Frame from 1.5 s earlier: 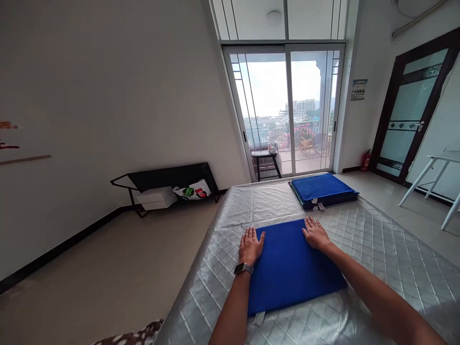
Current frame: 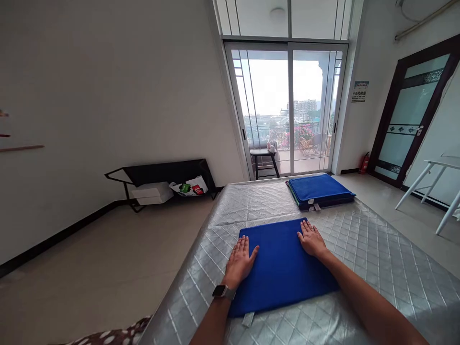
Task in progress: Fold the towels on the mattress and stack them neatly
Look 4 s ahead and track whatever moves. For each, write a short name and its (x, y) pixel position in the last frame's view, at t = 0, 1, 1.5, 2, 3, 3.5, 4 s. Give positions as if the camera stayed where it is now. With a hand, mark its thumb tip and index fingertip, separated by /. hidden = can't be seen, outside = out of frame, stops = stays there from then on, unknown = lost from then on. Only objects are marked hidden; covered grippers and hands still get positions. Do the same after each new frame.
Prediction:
blue folded towel: (280, 265) (280, 265) (280, 265) (280, 265) (284, 266) (310, 281) (371, 275)
left hand: (256, 248)/(246, 238) (298, 262)/(293, 244) (261, 286)/(258, 265) (243, 304)/(250, 299) unknown
right hand: (298, 231)/(301, 221) (300, 247)/(302, 234) (299, 247)/(302, 234) (303, 256)/(294, 251) (336, 276)/(328, 279) (377, 289)/(360, 282) (428, 229)/(408, 223)

